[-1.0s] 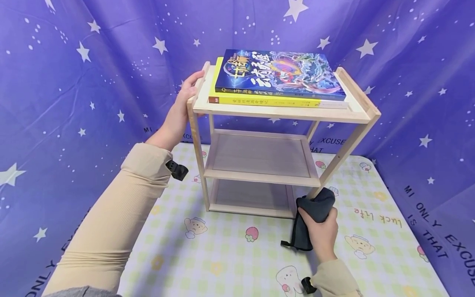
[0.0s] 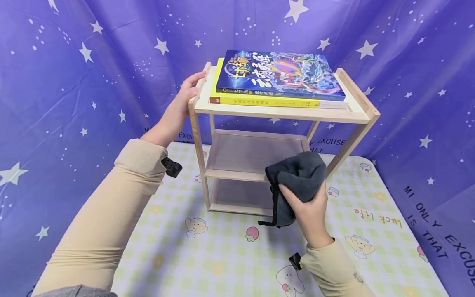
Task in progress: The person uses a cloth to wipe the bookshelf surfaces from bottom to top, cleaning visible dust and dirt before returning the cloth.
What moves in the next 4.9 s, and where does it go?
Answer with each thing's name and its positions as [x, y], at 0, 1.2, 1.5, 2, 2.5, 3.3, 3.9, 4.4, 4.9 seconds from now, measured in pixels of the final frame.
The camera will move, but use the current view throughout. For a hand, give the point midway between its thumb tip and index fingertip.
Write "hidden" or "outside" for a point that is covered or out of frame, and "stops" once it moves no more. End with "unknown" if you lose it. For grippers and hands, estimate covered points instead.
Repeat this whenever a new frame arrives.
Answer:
dark gray cloth: [294, 183] [238, 149] [223, 147] [202, 144] [197, 144] [199, 151] [200, 154] [203, 151] [201, 141]
right hand: [300, 177] [244, 143] [227, 141] [207, 128] [201, 131] [202, 147] [203, 151] [208, 143] [210, 130]

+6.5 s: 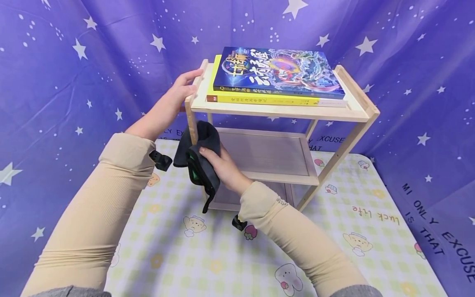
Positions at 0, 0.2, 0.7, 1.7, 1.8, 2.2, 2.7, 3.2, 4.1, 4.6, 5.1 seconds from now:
dark gray cloth: [197, 158] [198, 158] [199, 150] [196, 144] [196, 144] [196, 149] [198, 154] [203, 158] [218, 188] [219, 211] [223, 201]
right hand: [205, 143] [205, 147] [207, 141] [203, 130] [202, 133] [200, 142] [202, 153] [208, 157] [223, 187] [223, 209] [229, 194]

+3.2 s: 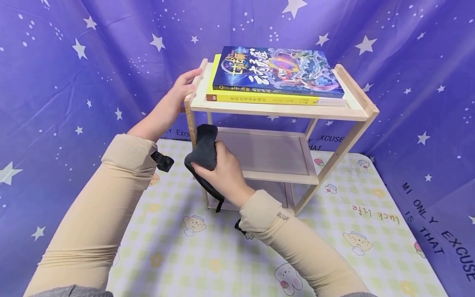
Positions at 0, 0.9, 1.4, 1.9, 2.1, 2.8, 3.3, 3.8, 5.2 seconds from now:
dark gray cloth: [203, 158] [218, 187] [219, 210] [223, 200] [218, 199] [205, 195] [204, 195] [203, 195] [209, 204]
right hand: [208, 157] [223, 186] [223, 209] [229, 194] [224, 190] [209, 184] [208, 183] [208, 184] [212, 193]

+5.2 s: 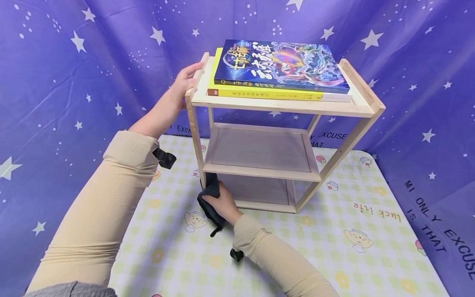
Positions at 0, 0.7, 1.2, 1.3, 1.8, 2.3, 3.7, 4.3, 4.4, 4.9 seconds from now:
dark gray cloth: [210, 200] [212, 192] [210, 189] [210, 190] [209, 192] [211, 196] [207, 199] stops
right hand: [213, 190] [217, 179] [214, 178] [213, 178] [214, 177] [215, 178] [210, 192] [210, 190] [211, 189] [209, 183]

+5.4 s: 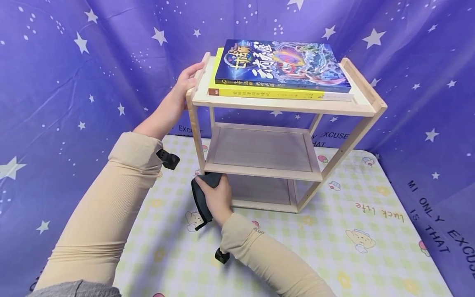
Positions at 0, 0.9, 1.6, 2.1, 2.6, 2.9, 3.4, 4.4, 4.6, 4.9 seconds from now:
dark gray cloth: [204, 193] hidden hidden [214, 195] [214, 199] [214, 201] [215, 201] [223, 196] [227, 197] [235, 198]

